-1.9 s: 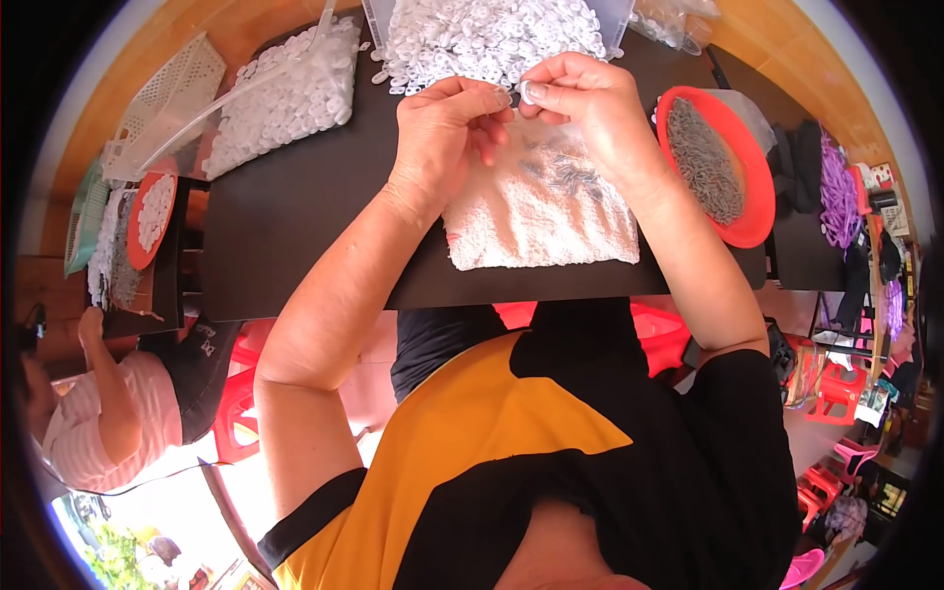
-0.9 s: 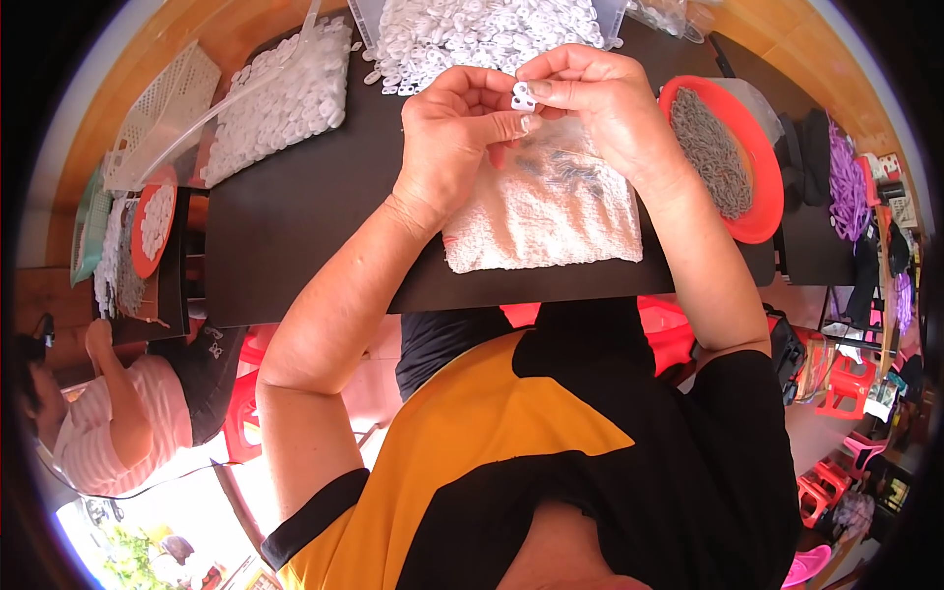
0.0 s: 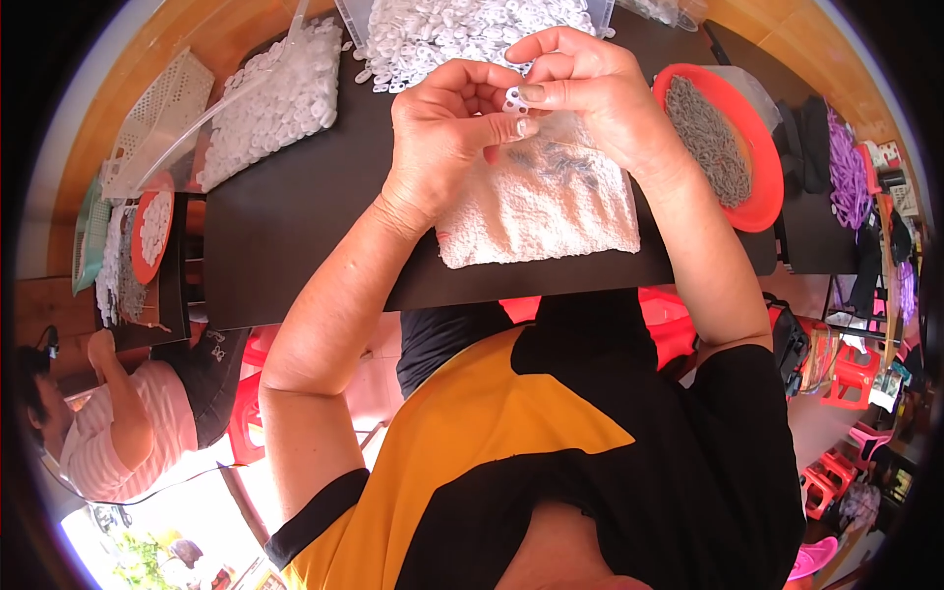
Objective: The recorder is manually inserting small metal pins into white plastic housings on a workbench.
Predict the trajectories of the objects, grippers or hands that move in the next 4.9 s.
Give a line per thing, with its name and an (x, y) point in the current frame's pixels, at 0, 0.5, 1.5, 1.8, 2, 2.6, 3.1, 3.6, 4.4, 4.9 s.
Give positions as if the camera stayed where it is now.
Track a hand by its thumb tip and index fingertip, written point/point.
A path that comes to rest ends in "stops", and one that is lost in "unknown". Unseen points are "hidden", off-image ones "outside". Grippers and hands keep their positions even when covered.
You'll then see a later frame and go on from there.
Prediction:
white plastic housing: (516, 100) (513, 100) (500, 100) (215, 11) hidden hidden hidden hidden hidden hidden
left hand: (526, 116)/(515, 87) (527, 117)/(512, 86) (514, 112)/(498, 86) (240, 3)/(221, 3) outside (507, 121)/(505, 125) (508, 123)/(509, 129) (507, 118)/(509, 129) (500, 117)/(503, 126) (503, 116)/(500, 119)
right hand: (531, 89)/(516, 62) (523, 86)/(526, 112) (517, 92)/(520, 118) (552, 101)/(537, 96) (532, 120)/(520, 118) (537, 116)/(534, 112) (539, 120)/(536, 113) (535, 115)/(536, 114) (524, 116)/(517, 110) (523, 103)/(520, 110)

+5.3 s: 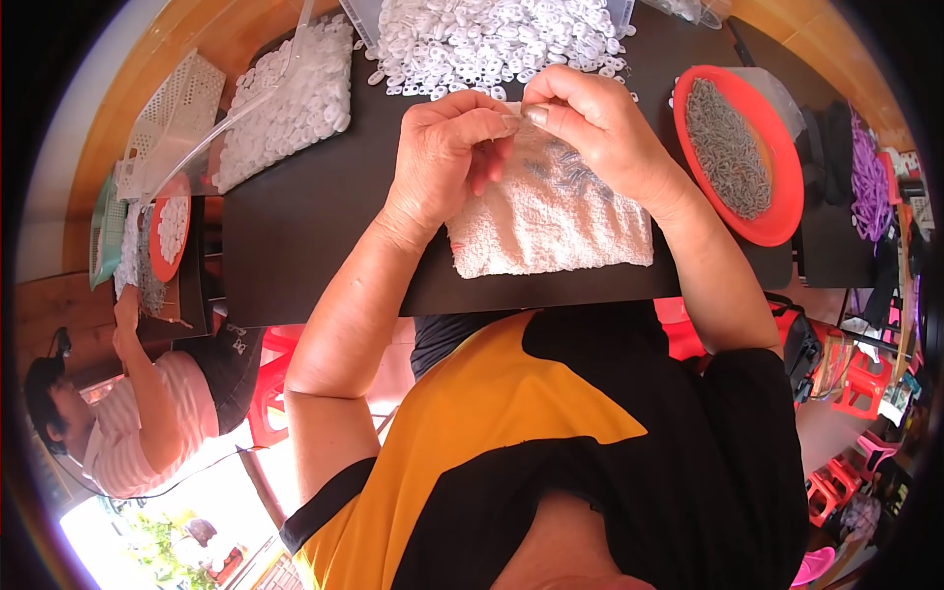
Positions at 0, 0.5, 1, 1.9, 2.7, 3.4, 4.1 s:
small metal pin: (521, 117) (513, 119) (527, 123) (514, 112) hidden hidden (536, 74)
left hand: (508, 119)/(511, 128) (502, 124)/(504, 134) (515, 128)/(516, 138) (505, 114)/(510, 120) (474, 86)/(475, 90) (490, 62)/(478, 58) (523, 75)/(522, 80)
right hand: (538, 113)/(534, 108) (531, 118)/(525, 115) (541, 121)/(537, 122) (534, 111)/(528, 104) (530, 127)/(536, 118) (536, 92)/(534, 89) (554, 66)/(551, 67)

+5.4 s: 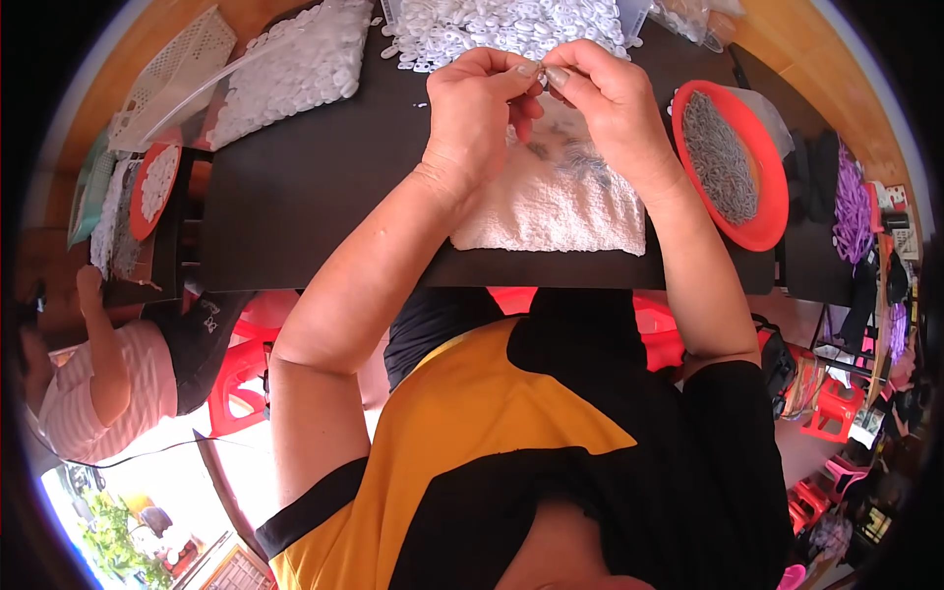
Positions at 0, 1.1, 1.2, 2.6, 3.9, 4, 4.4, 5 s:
white plastic housing: hidden hidden hidden (587, 106) (577, 110) (582, 108) (580, 100) (577, 87)
right hand: (561, 76)/(551, 67) (555, 87)/(542, 79) (560, 83)/(546, 75) (611, 102)/(600, 99) (590, 107)/(585, 97) (593, 104)/(593, 99) (575, 109)/(574, 102) (567, 107)/(563, 97)

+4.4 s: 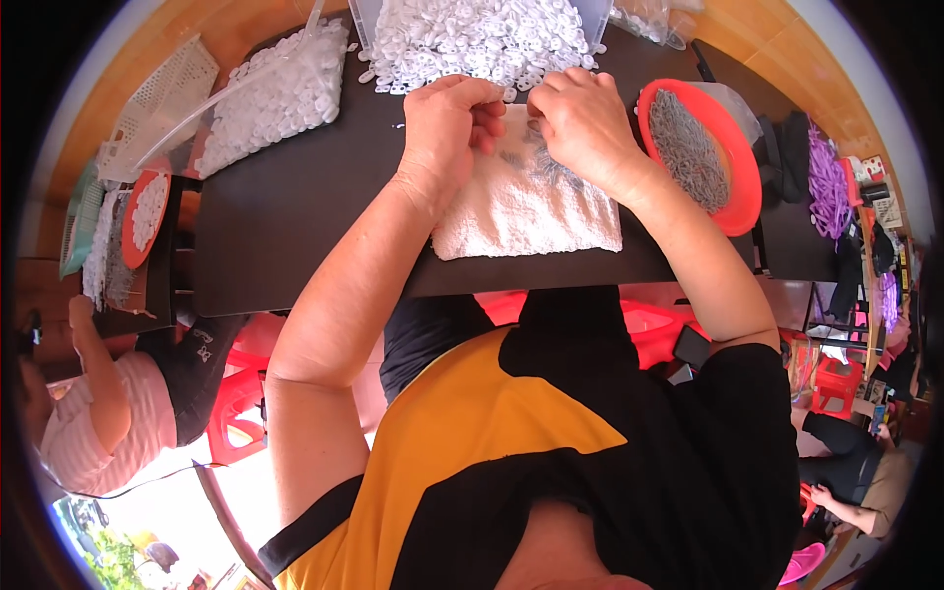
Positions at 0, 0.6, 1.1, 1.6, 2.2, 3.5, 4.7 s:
white plastic housing: (549, 110) (544, 97) (540, 85) (531, 94) (537, 78) (537, 101) (540, 114)
left hand: (493, 89)/(497, 95) (491, 90)/(493, 97) (505, 89)/(507, 95) (514, 96)/(515, 99) (509, 91)/(510, 97) (545, 113)/(536, 85) (553, 129)/(544, 97)
right hand: (545, 119)/(543, 112) (536, 117)/(532, 108) (545, 81)/(535, 74) (539, 93)/(535, 90) (547, 82)/(539, 69) (554, 89)/(546, 100) (553, 100)/(546, 116)

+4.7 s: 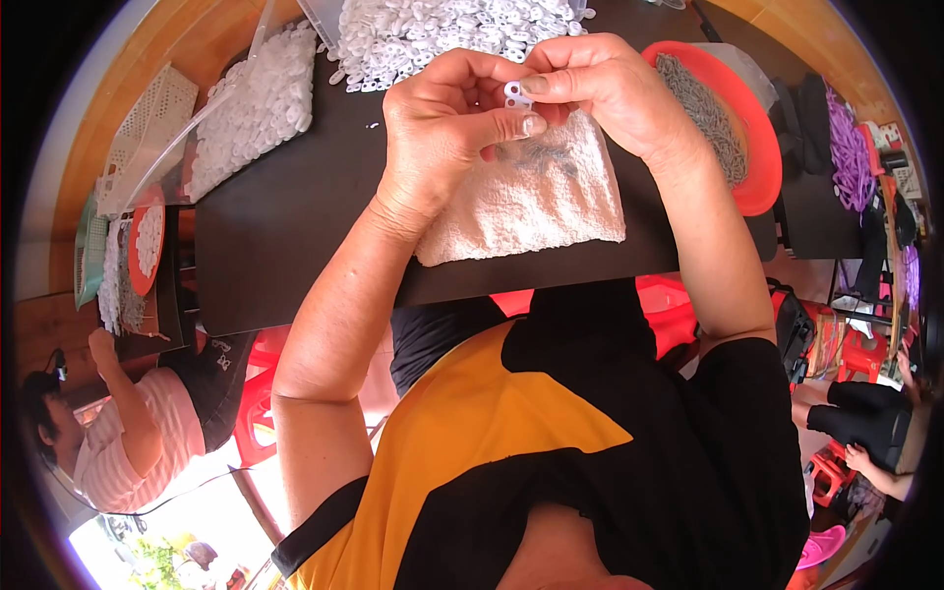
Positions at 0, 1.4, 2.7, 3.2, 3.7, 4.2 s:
left hand: (535, 111)/(521, 76) (533, 119)/(513, 84) (528, 117)/(510, 91) (533, 120)/(513, 97) (545, 126)/(513, 100) (529, 112)/(505, 92)
right hand: (528, 79)/(526, 97) (524, 80)/(522, 99) (522, 87)/(517, 105) (524, 88)/(519, 107) (521, 92)/(519, 114) (522, 84)/(507, 100)

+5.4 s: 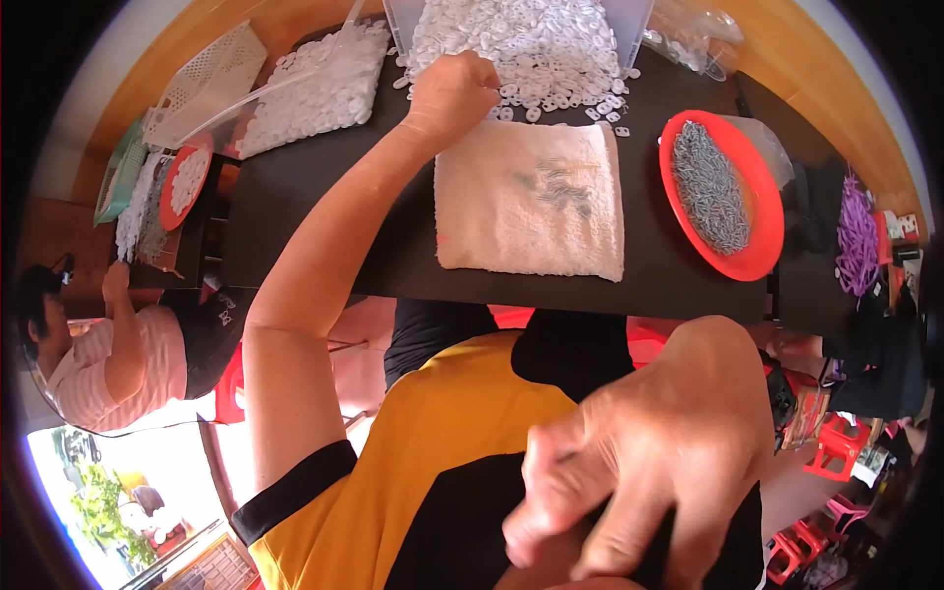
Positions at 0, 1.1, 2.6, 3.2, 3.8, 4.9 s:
small metal pin: hidden hidden (533, 118) (527, 118) (503, 97) (519, 108)
left hand: (492, 94)/(492, 89) (517, 139)/(513, 134) (520, 115)/(527, 118) (511, 114)/(516, 116) (487, 95)/(494, 98) (505, 102)/(506, 104)
right hand: (707, 576)/(646, 575) (573, 155)/(570, 156) (540, 117)/(543, 116) (539, 117)/(537, 113) (542, 110)/(530, 106) (550, 124)/(553, 122)

